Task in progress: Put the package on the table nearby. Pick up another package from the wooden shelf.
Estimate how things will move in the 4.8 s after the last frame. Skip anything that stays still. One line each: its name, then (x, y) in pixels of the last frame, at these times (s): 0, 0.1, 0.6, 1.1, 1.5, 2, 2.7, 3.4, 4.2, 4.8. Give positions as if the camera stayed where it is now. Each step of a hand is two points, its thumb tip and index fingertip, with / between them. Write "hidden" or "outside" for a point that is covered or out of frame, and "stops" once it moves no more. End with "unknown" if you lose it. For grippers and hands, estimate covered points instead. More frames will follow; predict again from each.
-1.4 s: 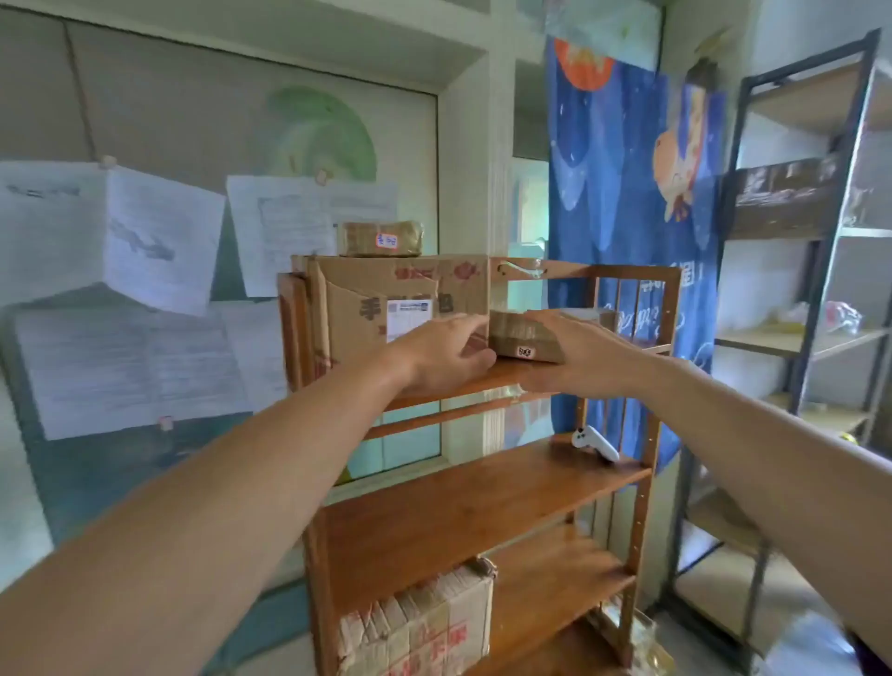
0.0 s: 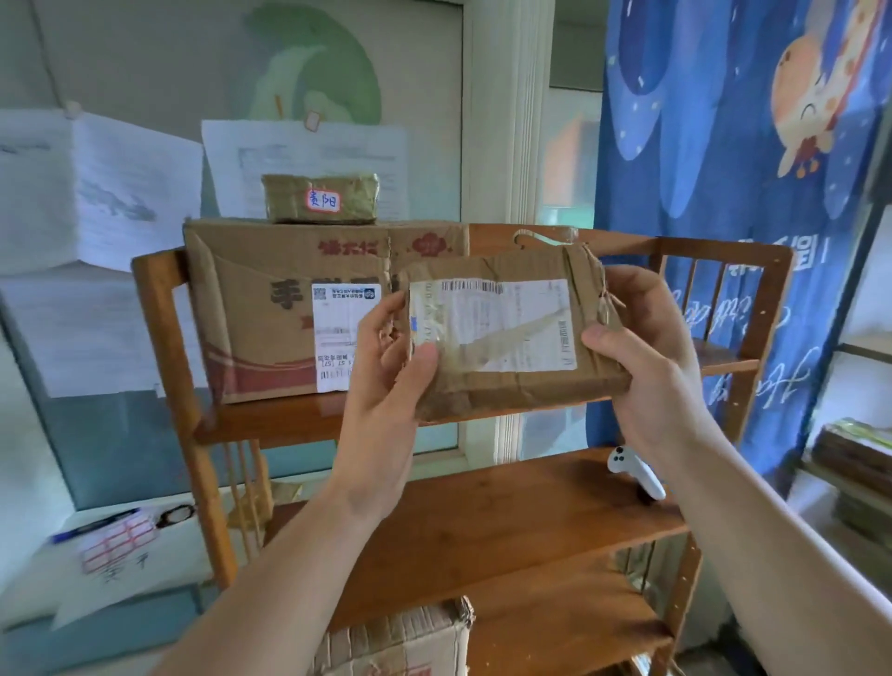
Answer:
crumpled taped brown package: (510, 334) (452, 360) outside hidden hidden hidden outside outside stops
long brown cardboard package with white label: (638, 321) (638, 321) (638, 321) (638, 321) (638, 321) (638, 321) (638, 321) (638, 321) (638, 321) (620, 313)
left hand: (430, 353)/(415, 302) (376, 405)/(341, 336) outside unknown
right hand: (587, 330)/(594, 282) (538, 324)/(535, 284) outside unknown

